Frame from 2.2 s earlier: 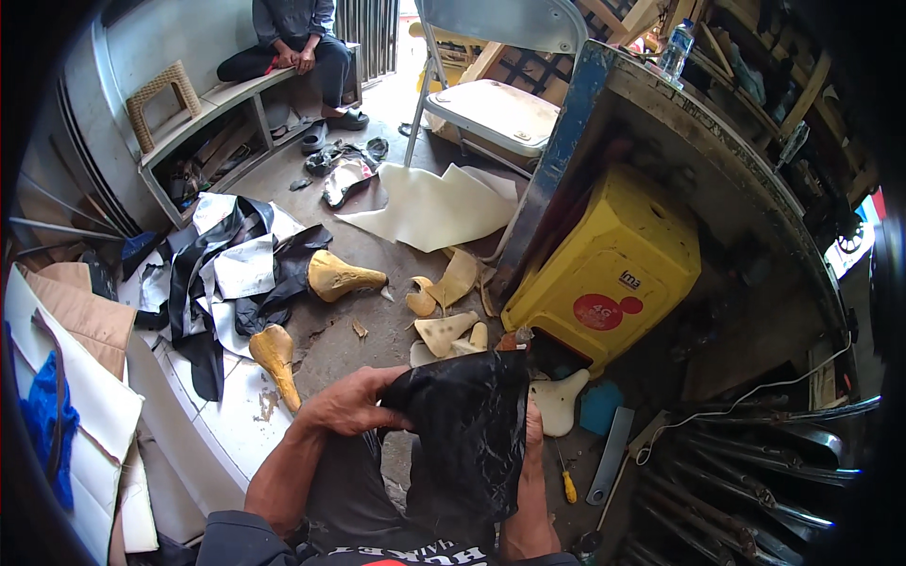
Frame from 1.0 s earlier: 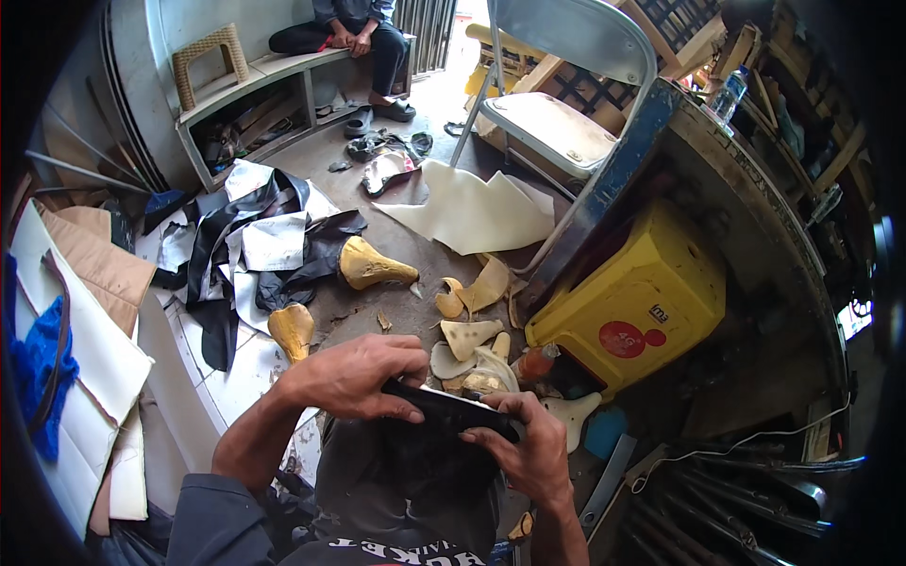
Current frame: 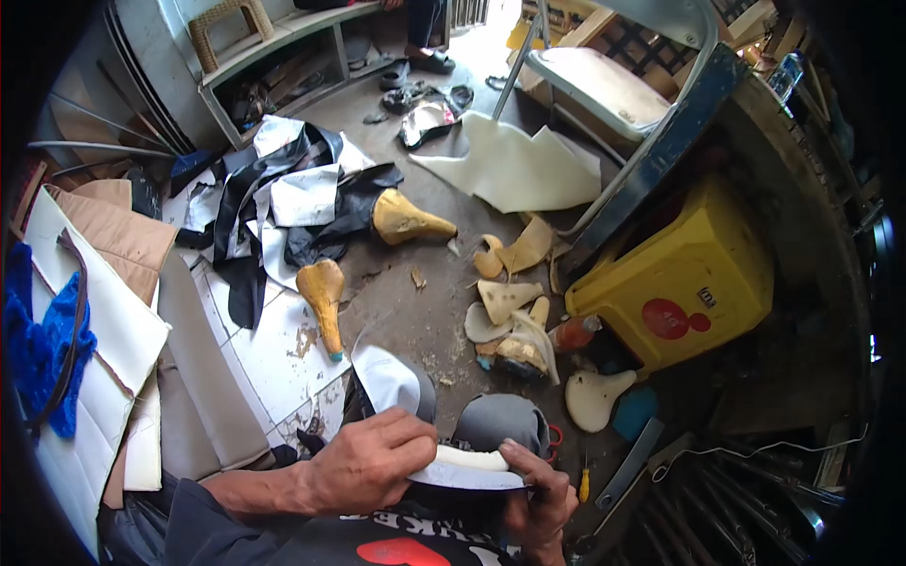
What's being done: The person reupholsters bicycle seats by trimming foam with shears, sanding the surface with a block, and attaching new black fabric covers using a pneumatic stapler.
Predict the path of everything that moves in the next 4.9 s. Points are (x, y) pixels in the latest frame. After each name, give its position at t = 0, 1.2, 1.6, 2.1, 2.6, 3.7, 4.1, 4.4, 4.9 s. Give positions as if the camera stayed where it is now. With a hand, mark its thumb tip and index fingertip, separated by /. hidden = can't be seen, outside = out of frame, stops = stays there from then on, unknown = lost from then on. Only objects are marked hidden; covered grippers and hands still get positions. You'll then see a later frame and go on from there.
bicycle saddle with black cover: (456, 471) (456, 500) (458, 511) (484, 457) (508, 398) (500, 389) (504, 397) stops
blue pneumatic stapler: hidden hidden hidden hidden hidden (516, 526) (587, 493) (554, 476) (546, 469)
left hand: (408, 469)/(421, 459) (425, 471)/(448, 473) (448, 503)/(451, 483) (455, 495)/(456, 461) (505, 456)/(513, 428) (488, 458)/(491, 446) (496, 459)/(498, 449) (492, 472)/(493, 457) (482, 471)/(490, 448)
right hand: (509, 475)/(526, 464) (497, 480)/(510, 476) (501, 496)/(485, 487) (455, 502)/(465, 464) (510, 446)/(520, 425) (499, 526)/(517, 528) (563, 520)/(562, 515) (540, 512)/(546, 504) (539, 507)/(544, 500)

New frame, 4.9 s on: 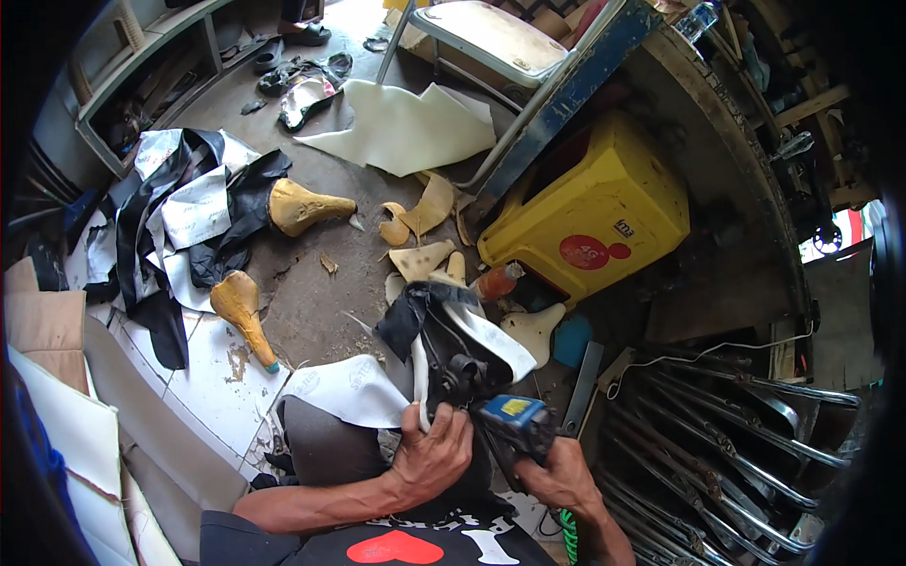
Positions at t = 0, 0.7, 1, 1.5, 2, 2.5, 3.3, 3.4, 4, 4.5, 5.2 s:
bicycle saddle with black cover: (452, 362) (471, 368) (476, 369) (476, 371) (464, 364) (473, 367) (476, 374) (480, 375) (483, 369) stops
blue pneumatic stapler: (514, 422) (555, 451) (537, 439) (522, 427) (567, 443) (510, 470) (510, 489) stops
left hand: (455, 440)/(454, 417) (467, 445)/(471, 426) (470, 448)/(471, 427) (466, 452)/(465, 434) (458, 440)/(457, 431) (460, 445)/(463, 434) (466, 447)/(476, 437) (472, 446)/(478, 437) (483, 433)/(480, 429) (485, 434)/(480, 430) (479, 437)/(476, 435)
right hand: (521, 458)/(522, 449) (542, 479)/(542, 466) (533, 473)/(530, 465) (517, 463)/(520, 460) (551, 472)/(549, 457) (511, 476)/(522, 469) (516, 452)/(515, 441) (519, 446)/(523, 437) (506, 440)/(510, 426) (506, 443)/(513, 426) (499, 446)/(508, 434)

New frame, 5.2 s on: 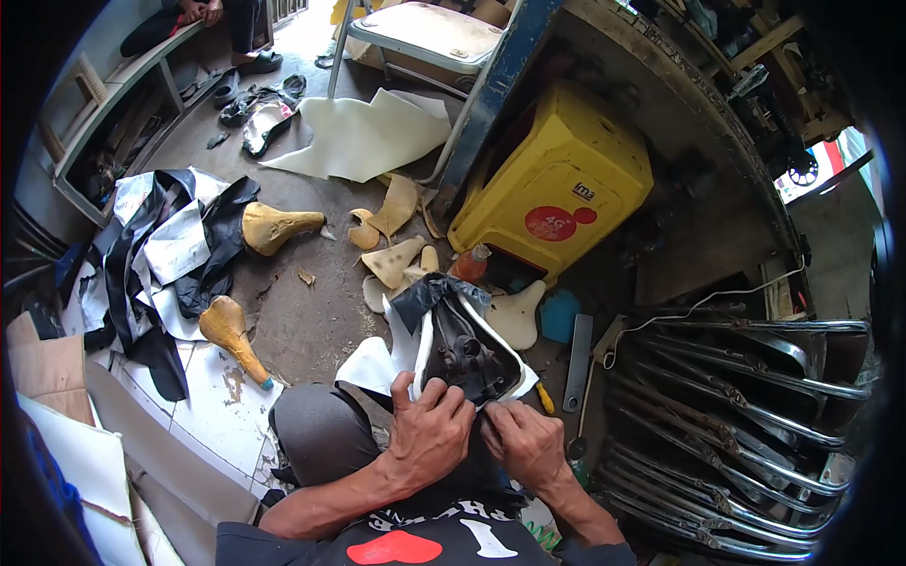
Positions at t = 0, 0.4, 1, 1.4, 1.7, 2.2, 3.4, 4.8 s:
bicycle saddle with black cover: (462, 351) (457, 362) (457, 359) (447, 345) (450, 346) (456, 350) (389, 372) (412, 409)
left hand: (464, 419)/(460, 417) (454, 438)/(456, 428) (458, 420)/(460, 406) (443, 380)/(455, 370) (454, 386)/(454, 374) (413, 365)/(411, 359) (344, 321)/(349, 323) (383, 398)/(404, 380)
right hand: (486, 425)/(492, 412) (496, 467)/(502, 455) (499, 414)/(498, 406) (492, 376)/(500, 364) (486, 390)/(497, 368) (495, 362)/(504, 349) (434, 283)/(414, 288) (446, 416)/(437, 381)

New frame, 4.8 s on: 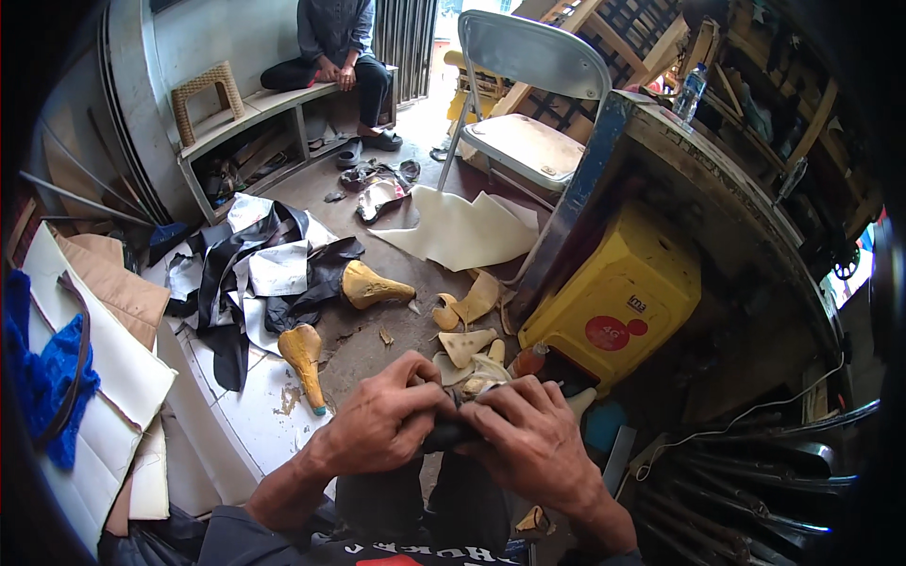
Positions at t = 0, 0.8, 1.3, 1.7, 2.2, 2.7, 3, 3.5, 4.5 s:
bicycle saddle with black cover: (444, 429) (471, 421) (480, 432) (481, 436) (495, 444) (499, 441) (494, 439) (495, 444) (490, 448)
blue pneumatic stapler: hidden hidden (518, 554) (551, 501) (516, 461) (512, 449) (543, 454) (520, 473) (545, 486)
left hand: (425, 415)/(446, 405) (472, 484)/(474, 476) (479, 490)/(479, 484) (477, 498)/(480, 485) (480, 514)/(481, 495) (477, 519)/(479, 497) (472, 515)/(476, 493) (472, 517)/(478, 494) (461, 516)/(464, 503)
right hand: (469, 444)/(470, 410) (526, 497)/(529, 481) outside (543, 545)/(548, 535) (521, 530)/(530, 519) (519, 512)/(530, 513) (542, 521)/(551, 502) (519, 531)/(528, 532) (546, 536)/(556, 522)

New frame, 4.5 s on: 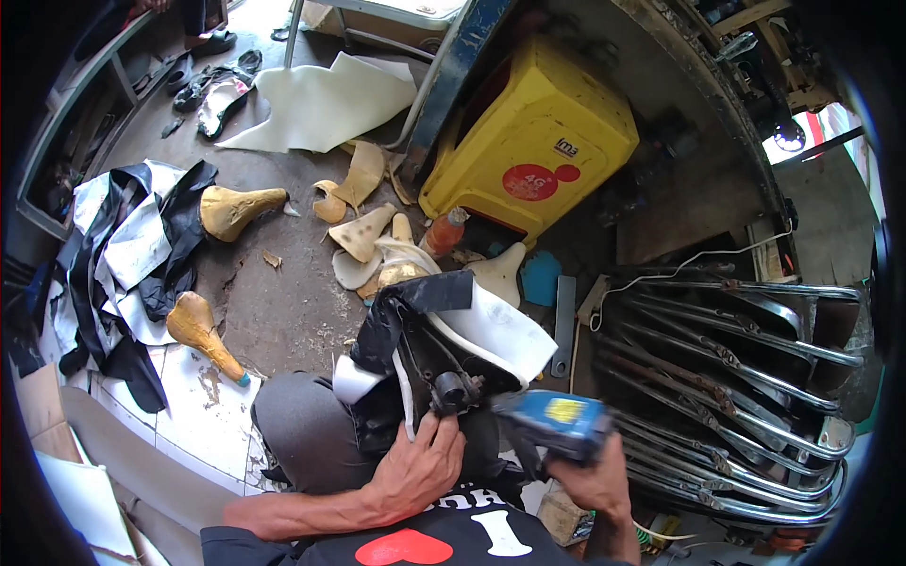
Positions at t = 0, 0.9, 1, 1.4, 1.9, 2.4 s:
bicycle saddle with black cover: (444, 361) (399, 292) (387, 317) (358, 342) (382, 364) (368, 371)
left hand: (449, 452)/(445, 436) (341, 409)/(346, 392) (327, 420)/(337, 406) (317, 387)/(312, 334) (369, 394)/(345, 336) (348, 413)/(354, 384)
right hand: (552, 449)/(554, 427) (496, 354)/(521, 264) (442, 368)/(461, 231) (371, 358)/(381, 262) (416, 381)/(437, 349) (415, 399)/(423, 391)

